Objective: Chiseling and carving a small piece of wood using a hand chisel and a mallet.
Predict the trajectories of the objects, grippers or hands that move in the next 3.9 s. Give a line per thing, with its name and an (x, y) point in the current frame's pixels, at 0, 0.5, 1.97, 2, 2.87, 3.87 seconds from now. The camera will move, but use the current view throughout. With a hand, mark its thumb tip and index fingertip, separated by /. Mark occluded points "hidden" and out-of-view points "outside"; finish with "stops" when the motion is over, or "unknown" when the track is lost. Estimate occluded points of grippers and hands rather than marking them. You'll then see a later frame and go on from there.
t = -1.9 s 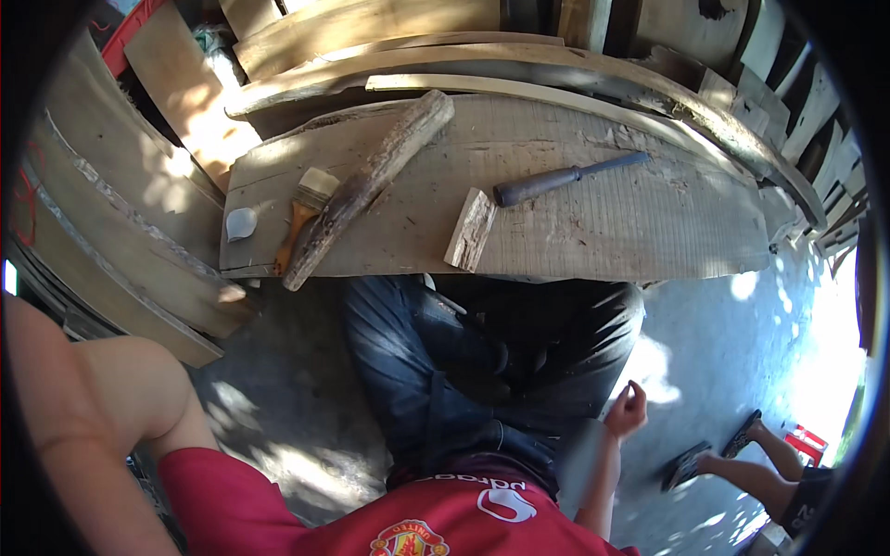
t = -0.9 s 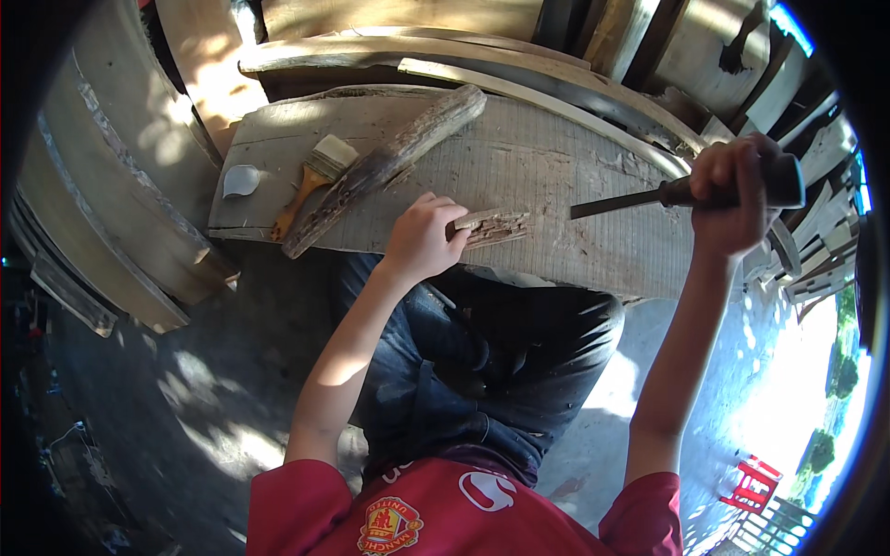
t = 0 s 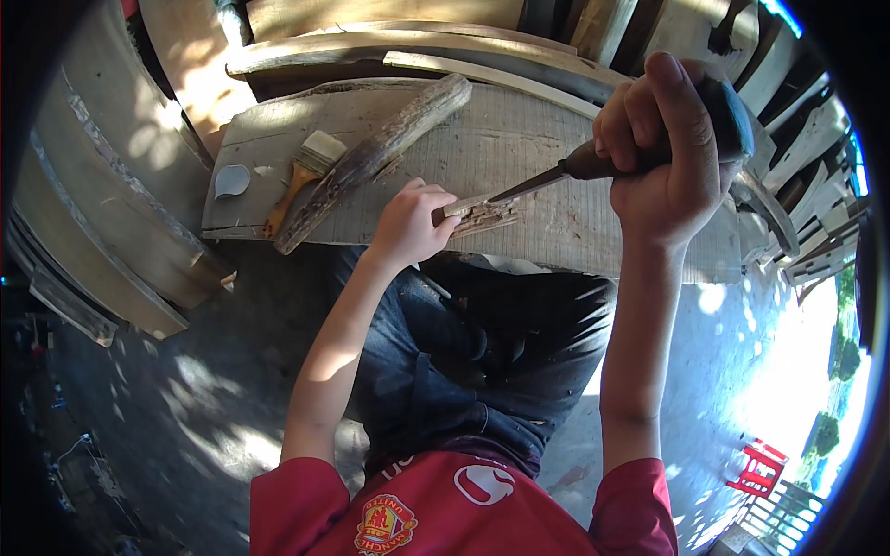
wooden-handled chisel: (590, 163) (589, 165) (562, 135) (561, 133) (557, 126) (535, 117)
small rough wood block: (478, 214) (479, 218) (481, 219) (482, 220) (488, 222) (529, 248)
left hand: (455, 220)/(452, 204) (455, 219)/(455, 204) (453, 215)/(454, 199) (453, 214)/(454, 198) (453, 214)/(455, 196) (366, 167)/(338, 153)
right hand: (673, 70)/(648, 98) (671, 93)/(643, 84) (590, 29)/(609, 56) (588, 26)/(609, 54) (581, 12)/(597, 41) (557, 14)/(580, 56)

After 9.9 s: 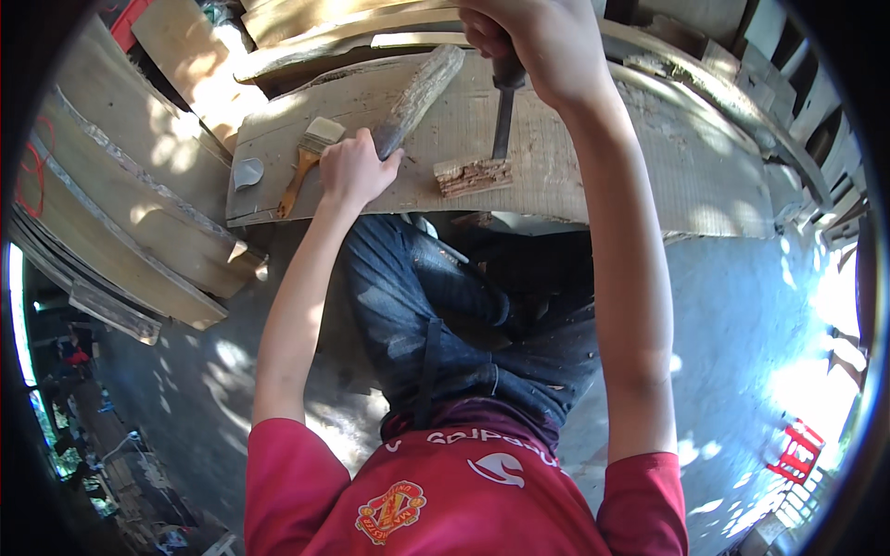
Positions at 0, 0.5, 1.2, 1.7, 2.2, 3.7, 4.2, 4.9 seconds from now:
wooden-handled chisel: (509, 78) (580, 44) (522, 64) (501, 75) (494, 85) (637, 118) (649, 136) (608, 134)
small rough wood block: (473, 177) (485, 179) (490, 179) (488, 177) (487, 178) (492, 166) stops
left hand: (399, 156)/(367, 152) (480, 186)/(468, 176) (485, 183)/(475, 174) (485, 183)/(473, 170) (485, 183)/(473, 168) (491, 139)/(497, 123) (454, 151)/(479, 143) (466, 173)/(466, 154)
right hand: outside/(476, 9) outside outside outside outside (734, 60)/(719, 92) (731, 87)/(725, 117) (722, 88)/(691, 102)

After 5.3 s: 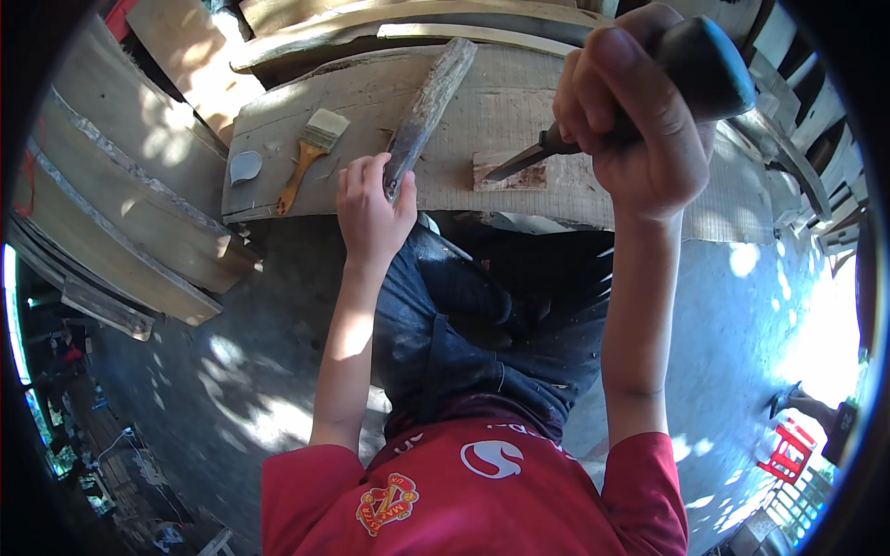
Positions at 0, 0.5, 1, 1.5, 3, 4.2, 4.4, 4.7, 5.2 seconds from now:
wooden-handled chisel: (559, 140) (596, 139) (583, 154) (555, 211) (675, 209) (615, 191) (468, 185) (320, 180) (444, 88)
small rough wood block: (509, 172) (509, 172) (509, 172) (509, 172) (508, 149) (479, 132) (479, 132) (493, 155) (488, 156)
long wooden stick mallet: (403, 156) (402, 160) (403, 160) (403, 162) (409, 136) stops
left hand: (408, 175)/(387, 157) (408, 180)/(383, 156) (406, 182)/(382, 157) (412, 175)/(387, 156) (481, 164)/(487, 107) (530, 218)/(525, 149) (492, 221)/(484, 192) (352, 170)/(358, 193) (509, 77)/(478, 105)
right hand: (600, 32)/(641, 70) (547, 133)/(575, 137) (486, 158)/(530, 147) (463, 204)/(508, 187) (738, 273)/(745, 257) (687, 165)/(691, 182) (463, 228)/(471, 150) (510, 184)/(525, 147) (513, 184)/(523, 148)

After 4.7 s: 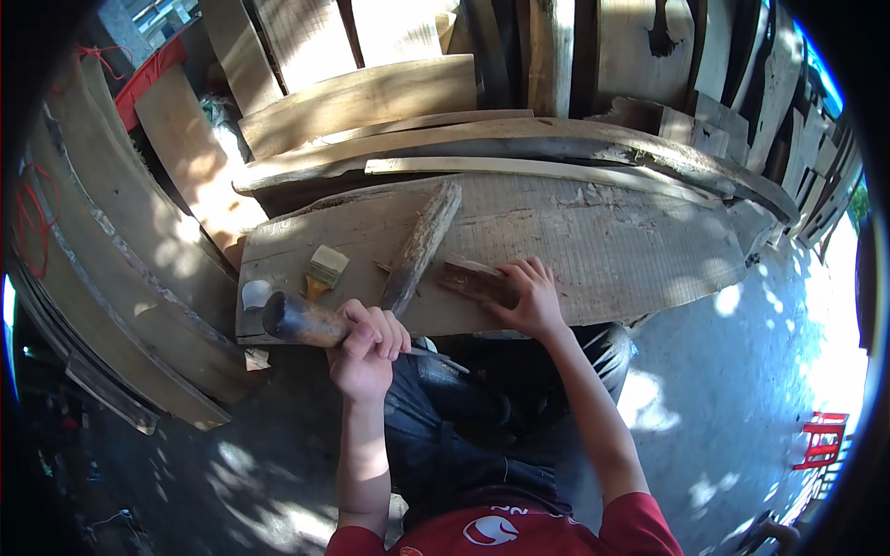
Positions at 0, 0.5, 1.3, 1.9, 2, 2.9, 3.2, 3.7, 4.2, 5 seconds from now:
wooden-handled chisel: (338, 331) (427, 270) (494, 216) (430, 226) (444, 247) (341, 265) (382, 260) (435, 260) (402, 242) (328, 231)
small rough wood block: (476, 282) (471, 285) (466, 290) (470, 290) (470, 290) (474, 291) (472, 291) (463, 287) (454, 296) (465, 289)
left hand: (363, 324)/(368, 339) (474, 249)/(454, 272) (520, 159)/(504, 175) (469, 215)/(455, 240) (481, 237)/(469, 257) (370, 233)/(364, 262) (374, 204)/(378, 226) (463, 216)/(454, 245) (427, 210)/(423, 233) (323, 180)/(326, 222)
right hand: (493, 306)/(502, 271) (495, 307)/(500, 273) (494, 312)/(499, 275) (496, 310)/(500, 274) (495, 311)/(499, 275) (490, 317)/(504, 281) (460, 311)/(496, 317) (449, 327)/(482, 254) (444, 330)/(478, 261) (457, 321)/(490, 250)

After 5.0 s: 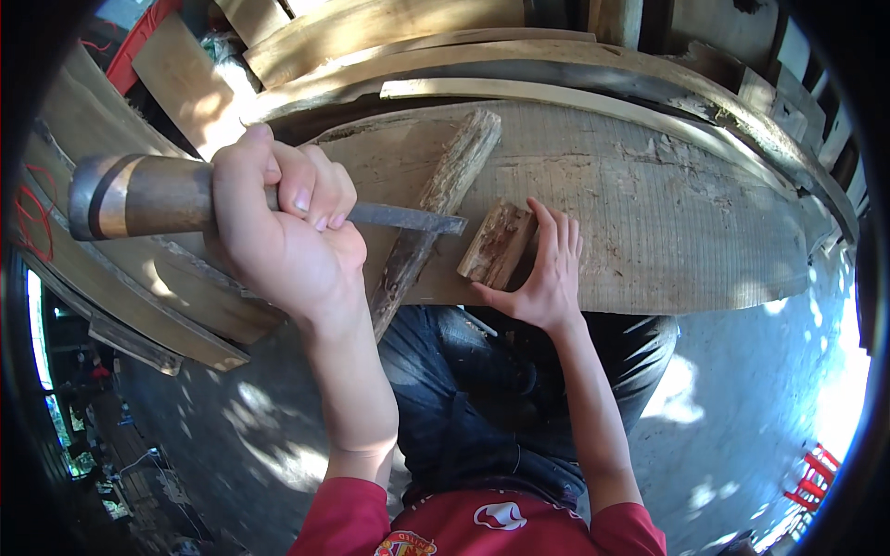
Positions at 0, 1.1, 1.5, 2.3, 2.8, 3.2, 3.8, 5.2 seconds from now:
wooden-handled chisel: (271, 202) (296, 210) (361, 208) (352, 236) (333, 219) (358, 244) (370, 215) (281, 436)
small rough wood block: (498, 246) (498, 262) (502, 261) (506, 259) (505, 260) (504, 258) (508, 256) (522, 243)
left hand: (257, 125)/(268, 187) (268, 139)/(286, 191) (312, 147)/(315, 188) (345, 173)/(350, 218) (338, 161)/(346, 209) (225, 188)/(252, 259) (313, 168)/(319, 196) (274, 400)/(300, 408)
right hand: (484, 284)/(534, 201) (492, 309)/(523, 212) (491, 307)/(524, 213) (492, 300)/(528, 211) (490, 301)/(520, 215) (490, 298)/(522, 212) (495, 293)/(528, 210) (539, 226)/(512, 187)

